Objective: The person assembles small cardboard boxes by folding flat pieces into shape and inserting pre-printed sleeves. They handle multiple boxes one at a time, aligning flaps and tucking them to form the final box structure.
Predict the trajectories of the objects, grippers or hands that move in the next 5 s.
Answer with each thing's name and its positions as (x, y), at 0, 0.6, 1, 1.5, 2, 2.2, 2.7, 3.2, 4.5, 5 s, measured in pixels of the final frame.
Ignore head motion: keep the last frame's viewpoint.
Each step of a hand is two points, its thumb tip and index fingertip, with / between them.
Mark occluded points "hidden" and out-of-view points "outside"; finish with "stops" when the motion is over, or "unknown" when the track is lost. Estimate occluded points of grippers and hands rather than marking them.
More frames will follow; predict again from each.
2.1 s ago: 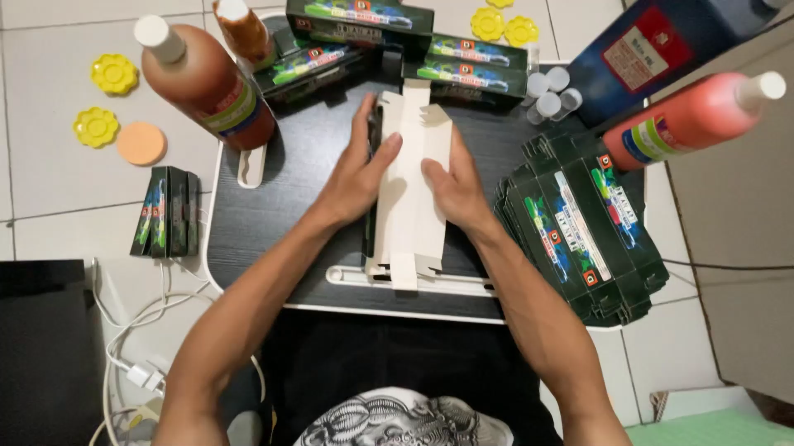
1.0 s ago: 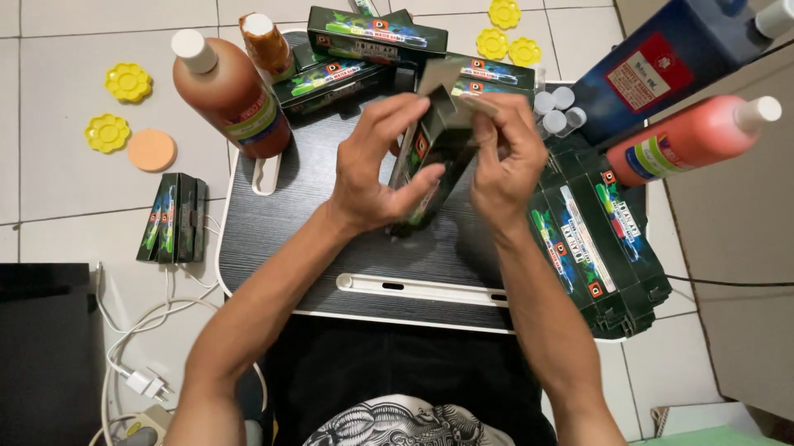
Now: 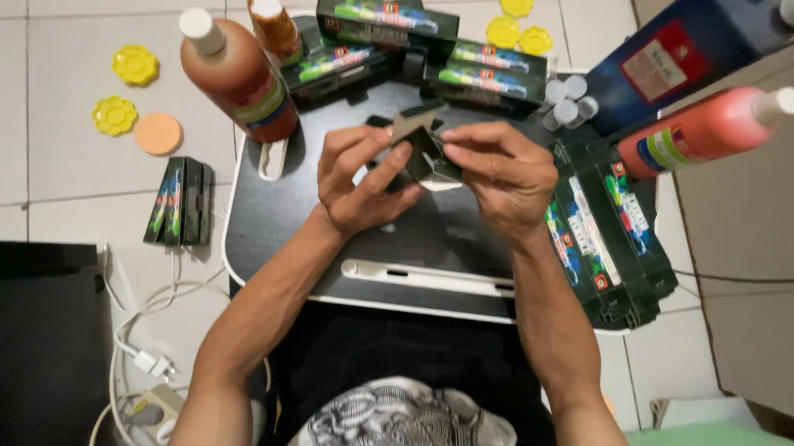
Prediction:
dark green printed cardboard box: (419, 151) (416, 150) (416, 141) (413, 139) (410, 131) (415, 131) (420, 129) (428, 139) (405, 123) (437, 83)
left hand: (424, 182)/(409, 149) (423, 186)/(401, 141) (431, 191)/(410, 144) (424, 176)/(400, 132) (431, 177)/(414, 136) (432, 175)/(410, 127) (419, 163)/(413, 132) (419, 155)/(424, 138) (406, 183)/(399, 184) (417, 159)/(415, 154)
right hand: (448, 154)/(446, 150) (446, 155)/(445, 149) (449, 153)/(448, 139) (445, 154)/(441, 145) (435, 159)/(429, 143) (434, 164)/(427, 146) (435, 159)/(442, 144) (440, 155)/(449, 144) (442, 196)/(444, 180) (442, 164)/(452, 161)

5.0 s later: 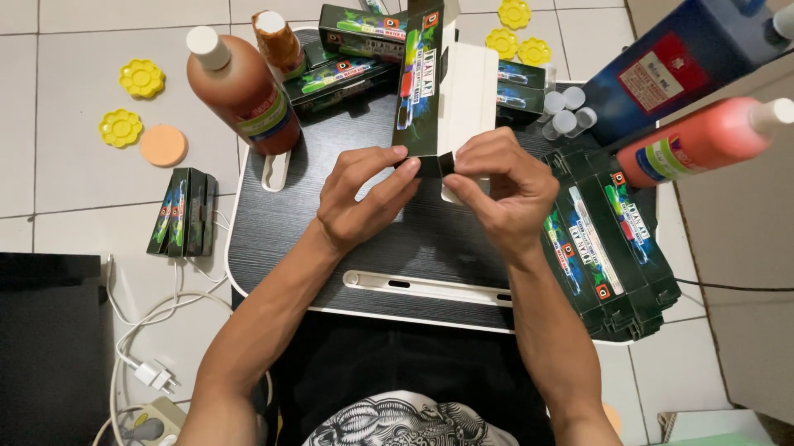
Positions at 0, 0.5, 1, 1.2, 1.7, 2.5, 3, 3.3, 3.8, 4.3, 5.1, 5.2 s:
dark green printed cardboard box: (440, 93) (441, 89) (461, 84) (477, 77) (458, 86) (430, 82) (424, 92) (413, 94) (402, 104) (412, 150) (454, 148) (463, 150)
left hand: (421, 168)/(419, 163) (421, 171)/(424, 166) (435, 173)/(431, 165) (436, 161)/(447, 146) (424, 157)/(426, 158) (395, 136)/(406, 137) (404, 140)/(405, 142) (392, 122)/(398, 130) (367, 126)/(383, 128) (436, 184)/(397, 141) (424, 199)/(416, 113) (436, 205)/(422, 116)
right hand: (446, 173)/(455, 170) (431, 165)/(445, 158) (431, 162)/(440, 164) (438, 151)/(446, 162) (423, 155)/(435, 161) (410, 168)/(417, 178) (415, 166)/(421, 180) (413, 172)/(420, 185) (428, 175)/(429, 185) (439, 194)/(460, 133) (468, 203)/(455, 176) (476, 199)/(462, 170)

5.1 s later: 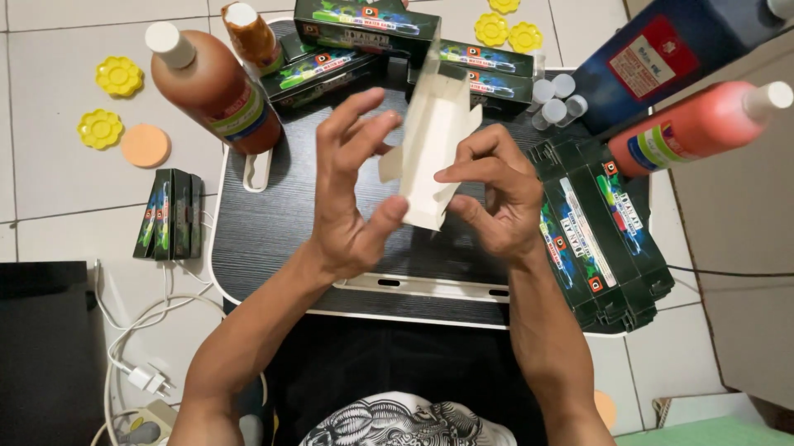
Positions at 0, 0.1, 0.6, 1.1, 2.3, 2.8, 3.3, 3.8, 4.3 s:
dark green printed cardboard box: (434, 146) (444, 147) (438, 149) (428, 150) (407, 160) (398, 166) (399, 158) (394, 157) (408, 155)
left hand: (401, 203)/(389, 112) (415, 208)/(396, 115) (361, 201)/(443, 175) (419, 165)/(400, 167) (416, 169)/(410, 166) (418, 184)/(412, 179) (419, 188)/(410, 187) (414, 182)/(402, 180) (403, 203)/(414, 127)
right hand: (451, 203)/(437, 175) (459, 199)/(444, 169) (462, 189)/(456, 179) (447, 204)/(440, 200) (443, 195)/(435, 198) (427, 195)/(421, 194) (413, 209)/(405, 205) (412, 190)/(403, 193) (423, 189)/(413, 176)

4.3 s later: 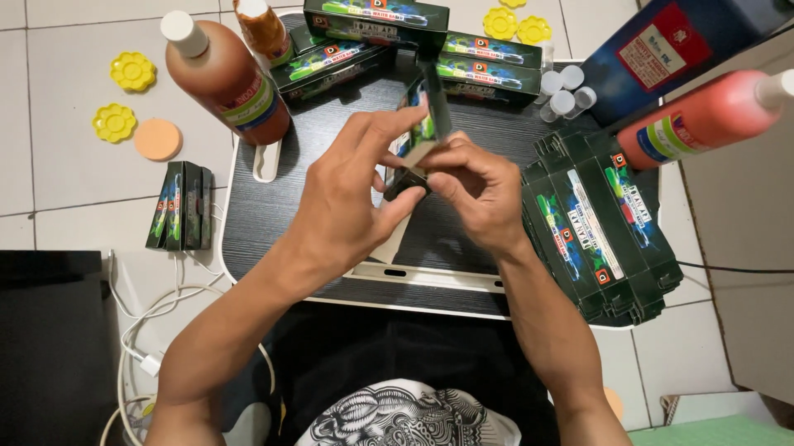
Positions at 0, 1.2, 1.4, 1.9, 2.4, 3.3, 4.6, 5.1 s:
dark green printed cardboard box: (416, 142) (423, 149) (424, 136) (422, 54) (421, 65) (439, 74) (426, 131) (427, 125)
left hand: (410, 191)/(422, 113) (419, 192)/(406, 183) (418, 186)/(404, 181) (412, 139)/(395, 139) (405, 148)/(390, 145) (405, 150)/(382, 138) (359, 135)/(351, 109) (364, 115)/(353, 112)
right hand: (430, 177)/(421, 164) (456, 131)/(451, 135) (458, 122)/(454, 127) (425, 139)/(423, 128) (407, 149)/(407, 144) (420, 149)/(429, 134) (492, 134)/(501, 108) (491, 115)/(496, 107)

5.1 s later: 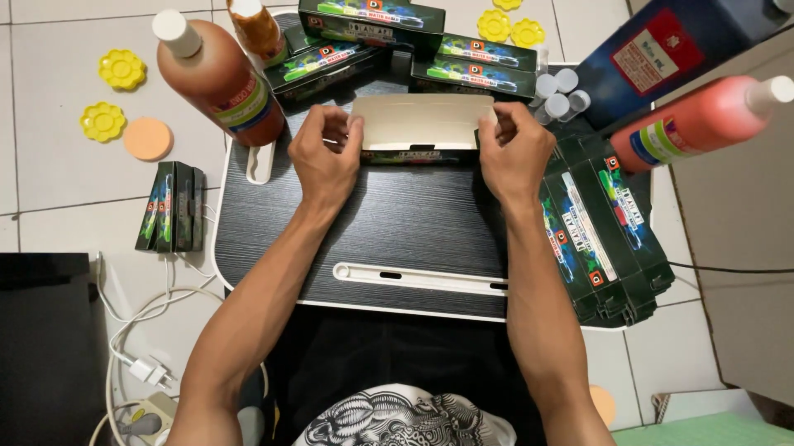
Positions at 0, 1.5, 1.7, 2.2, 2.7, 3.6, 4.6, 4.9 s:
dark green printed cardboard box: (422, 129) (421, 135) (421, 138) (421, 135) (419, 136) (418, 137) (60, 191) (114, 203)
left hand: (358, 119)/(347, 116) (379, 129)/(366, 113) (373, 128)/(361, 109) (378, 139)/(367, 118) (375, 142)/(369, 120) (387, 153)/(369, 106) (101, 238)/(53, 237) (126, 241)/(96, 236)
right hand: (485, 119)/(491, 111) (478, 133)/(476, 113) (462, 135)/(475, 115) (459, 141)/(475, 119) (471, 136)/(466, 122) (476, 144)/(478, 119) (433, 139)/(441, 113) (434, 141)/(440, 119)

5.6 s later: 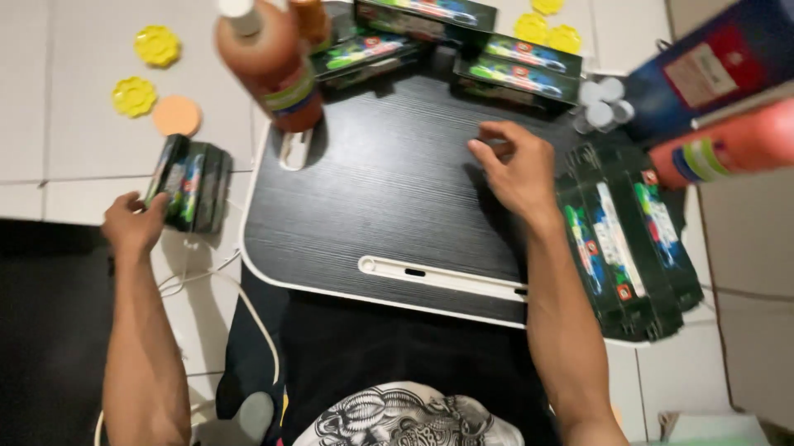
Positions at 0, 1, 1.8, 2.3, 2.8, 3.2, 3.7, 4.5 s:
flat printed cardboard box blank: (623, 239) (623, 239) (625, 228) (625, 227) (770, 144) (460, 158) (415, 165) (409, 155)
left hand: (164, 194)/(139, 196) (435, 154)/(432, 144) (431, 158)/(427, 150) (432, 156)/(429, 149) (435, 150)/(427, 152) (401, 138)/(403, 108) (431, 170)/(418, 159) (437, 209)/(428, 202)
right hand: (472, 144)/(477, 128) (561, 240)/(590, 198) (586, 244)/(587, 236) (584, 243)/(589, 252) (780, 222)/outside (508, 196)/(538, 165) (454, 212)/(450, 191) (444, 199)/(458, 200)

